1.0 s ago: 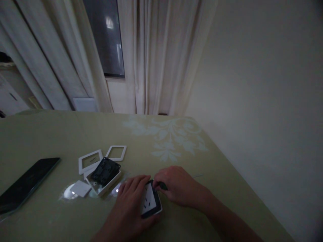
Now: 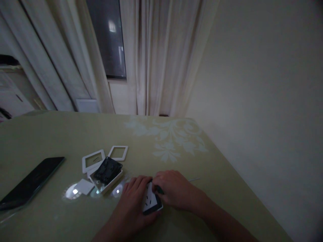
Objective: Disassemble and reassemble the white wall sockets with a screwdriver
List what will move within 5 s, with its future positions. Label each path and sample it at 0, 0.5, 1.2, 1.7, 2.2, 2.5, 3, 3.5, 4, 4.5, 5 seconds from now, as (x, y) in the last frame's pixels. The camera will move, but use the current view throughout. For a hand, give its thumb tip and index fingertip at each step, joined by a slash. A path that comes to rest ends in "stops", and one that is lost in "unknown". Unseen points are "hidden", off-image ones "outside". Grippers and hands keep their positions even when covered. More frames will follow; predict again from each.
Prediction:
white wall socket with dark rim: (151, 199) (149, 198) (151, 198) (151, 197) (150, 198) (152, 198) (153, 199) (156, 202) (156, 202) (156, 202) (157, 204)
green-handled screwdriver: (161, 191) (157, 194) (159, 191) (162, 188) (161, 189) (163, 187) (177, 180) (174, 181) (174, 182) (174, 183) (173, 180)
left hand: (154, 208)/(155, 183) (153, 206)/(155, 183) (156, 207)/(156, 183) (155, 208)/(155, 182) (155, 210)/(157, 183) (156, 210)/(157, 183) (158, 213)/(157, 181) (160, 217)/(160, 183) (160, 215)/(160, 183) (159, 215)/(161, 183) (160, 218)/(162, 185)
right hand: (157, 193)/(155, 193) (155, 201)/(153, 192) (157, 194)/(155, 192) (157, 190)/(156, 190) (159, 196)/(157, 192) (158, 192)/(156, 193) (187, 152)/(190, 168) (179, 154)/(184, 170) (180, 158)/(184, 173) (178, 161)/(181, 174) (163, 172)/(168, 170)

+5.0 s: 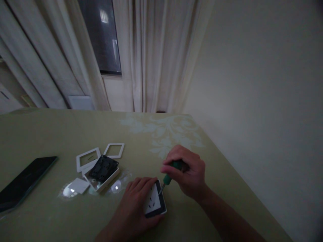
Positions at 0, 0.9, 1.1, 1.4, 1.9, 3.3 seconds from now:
green-handled screwdriver: (169, 177) (166, 178) (168, 175) (163, 173) (161, 176) (163, 178)
right hand: (159, 169)/(164, 167) (165, 183)/(151, 155) (162, 177)/(152, 158) (158, 179)/(150, 160) (157, 180)/(148, 160) (161, 181)/(149, 165)

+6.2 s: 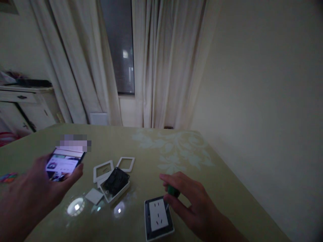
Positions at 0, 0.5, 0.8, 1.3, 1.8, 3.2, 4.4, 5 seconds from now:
white wall socket with dark rim: (158, 217) (158, 217) (158, 217) (162, 217) (158, 212) (159, 208) (173, 213) (170, 213)
green-handled screwdriver: (172, 193) (176, 193) (177, 191) (181, 191) (189, 206) (190, 209) (193, 191) (208, 188)
right hand: (167, 197)/(159, 178) (175, 192)/(169, 168) (173, 191)/(169, 168) (178, 193)/(174, 175) (187, 213)/(195, 194) (199, 222)/(201, 197) (188, 193)/(186, 173) (220, 184)/(224, 174)

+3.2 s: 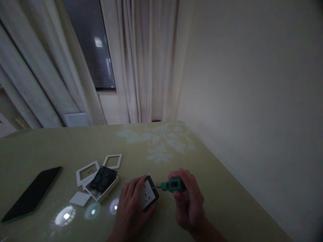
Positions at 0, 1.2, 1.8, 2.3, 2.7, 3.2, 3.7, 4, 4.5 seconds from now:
white wall socket with dark rim: (148, 193) (161, 194) (158, 195) (144, 188) (144, 185) (146, 188) (153, 192) (155, 199) (152, 196)
green-handled screwdriver: (170, 186) (173, 171) (188, 167) (169, 189) (164, 188) (167, 184) (172, 181) stops
left hand: (150, 197)/(147, 176) (164, 203)/(163, 179) (157, 201)/(158, 176) (134, 179)/(147, 175) unknown
right hand: (178, 194)/(178, 173) (169, 174)/(166, 157) (197, 161)/(200, 153) (164, 175)/(159, 175) (151, 193)/(153, 182) (156, 185)/(156, 181) (162, 178)/(161, 180) (162, 178)/(162, 177) (167, 184)/(165, 170)

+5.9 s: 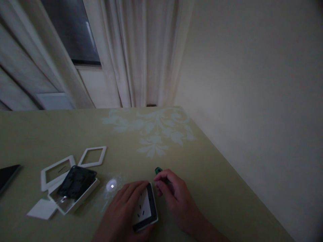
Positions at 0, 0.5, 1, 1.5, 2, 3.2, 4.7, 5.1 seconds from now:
green-handled screwdriver: (160, 173) (160, 173) (160, 173) (160, 173) (160, 173) (160, 173) (164, 180) (163, 180)
left hand: (144, 215)/(150, 185) (144, 215)/(152, 185) (148, 213)/(149, 183) (146, 211)/(149, 183) (145, 207)/(147, 181) (146, 206)/(147, 180) (148, 197)/(150, 192) (151, 196)/(149, 194)
right hand: (157, 180)/(155, 183) (154, 184)/(151, 185) (158, 179)/(156, 181) (156, 187)/(158, 185) (155, 195)/(150, 196) (153, 198)/(145, 199) (160, 183)/(157, 171) (160, 182)/(156, 172)

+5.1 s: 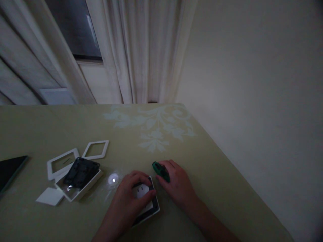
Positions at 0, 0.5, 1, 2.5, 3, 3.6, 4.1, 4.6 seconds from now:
white wall socket with dark rim: (144, 200) (145, 200) (144, 201) (145, 202) (146, 196) (140, 181) (142, 183) (144, 185)
green-handled screwdriver: (163, 173) (162, 174) (162, 174) (167, 182) (167, 182) (166, 182) (162, 163) (156, 150)
left hand: (152, 188)/(150, 186) (153, 188)/(151, 185) (152, 188)/(151, 184) (147, 183)/(150, 181) (148, 209)/(151, 176) (143, 188)/(140, 165) (144, 192)/(143, 167) (148, 193)/(146, 168)

